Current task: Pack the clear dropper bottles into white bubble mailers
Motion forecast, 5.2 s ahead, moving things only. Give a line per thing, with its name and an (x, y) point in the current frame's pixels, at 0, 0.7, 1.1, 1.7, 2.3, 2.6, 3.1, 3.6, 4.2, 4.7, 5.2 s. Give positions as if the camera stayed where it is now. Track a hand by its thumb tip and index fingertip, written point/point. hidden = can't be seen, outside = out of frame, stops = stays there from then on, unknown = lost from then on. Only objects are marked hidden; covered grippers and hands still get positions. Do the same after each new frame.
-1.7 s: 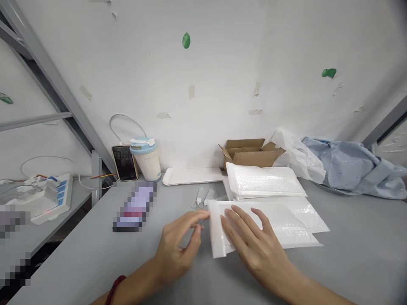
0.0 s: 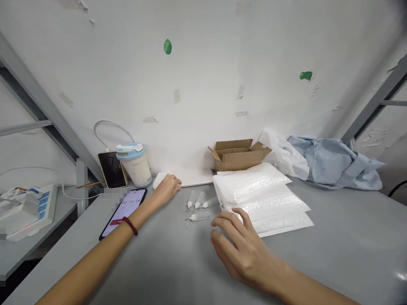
white bubble mailer: (186, 177) (180, 167) (229, 211) (238, 252) (252, 243) (249, 244) (245, 251) (246, 250) (244, 249) (239, 257) (220, 247)
clear dropper bottle: (200, 217) (200, 217) (200, 217) (200, 217) (187, 212) (180, 210) hidden hidden hidden hidden hidden
clear dropper bottle: (191, 199) (191, 199) (191, 199) (191, 199) (191, 199) (191, 199) (191, 199) (187, 199) (188, 225) hidden hidden
left hand: (182, 186)/(183, 187) (168, 190)/(171, 192) (187, 221)/(191, 219) (200, 241)/(194, 247) (189, 222)/(193, 224) (172, 203)/(172, 209) (184, 211)/(189, 211) (181, 208)/(185, 209) (178, 217)/(178, 221) (205, 244)/(196, 263) (180, 214)/(181, 210)
right hand: (222, 236)/(215, 239) (223, 229)/(209, 220) (228, 230)/(221, 232) (211, 278)/(202, 235) (230, 239)/(214, 219) (228, 246)/(212, 224) (223, 254)/(207, 233) (223, 252)/(208, 231) (223, 250)/(209, 231) (218, 260)/(200, 239) (202, 296)/(191, 250)

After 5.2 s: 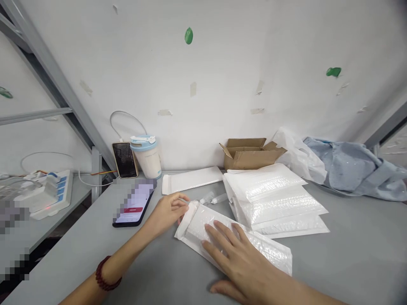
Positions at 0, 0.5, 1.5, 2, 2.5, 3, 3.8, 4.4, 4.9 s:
white bubble mailer: (234, 244) (241, 246) (264, 216) (262, 171) (255, 169) stops
white bubble mailer: (193, 180) (193, 180) (193, 180) (193, 180) (191, 176) (184, 175) (222, 210) (204, 256) (252, 251)
left hand: (191, 208)/(191, 204) (198, 224)/(205, 226) (205, 207)/(200, 220) (223, 169)/(227, 179) (175, 190)/(182, 190) (151, 172)/(152, 174) (170, 201)/(177, 199) (169, 244)/(178, 229) (197, 205)/(197, 202)
right hand: (212, 290)/(202, 244) (220, 273)/(204, 241) (225, 235)/(221, 244) (221, 250)/(222, 251) (222, 243)/(220, 247) (232, 231)/(221, 227) (253, 233)/(237, 227) (216, 271)/(208, 239) (231, 256)/(217, 223)

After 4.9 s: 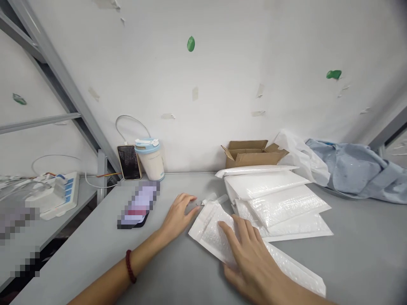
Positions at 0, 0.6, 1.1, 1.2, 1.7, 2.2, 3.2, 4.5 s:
white bubble mailer: (254, 252) (250, 251) (250, 259) (251, 259) (252, 262) (249, 255) (228, 264) (237, 277)
clear dropper bottle: (209, 199) (191, 202) hidden hidden hidden hidden hidden hidden
clear dropper bottle: (222, 199) (222, 199) (222, 199) (222, 199) (209, 204) (195, 209) hidden hidden
left hand: (200, 206)/(199, 203) (180, 202)/(180, 207) (199, 224)/(207, 233) (197, 212)/(203, 215) (225, 210)/(224, 218) (191, 201)/(190, 206) (205, 216)/(207, 217) (217, 241)/(197, 254)
right hand: (233, 258)/(219, 224) (233, 248)/(222, 219) (232, 261)/(215, 229) (231, 264)/(215, 229) (230, 270)/(213, 231) (230, 259)/(216, 223) (217, 239)/(220, 216) (216, 233)/(222, 230)

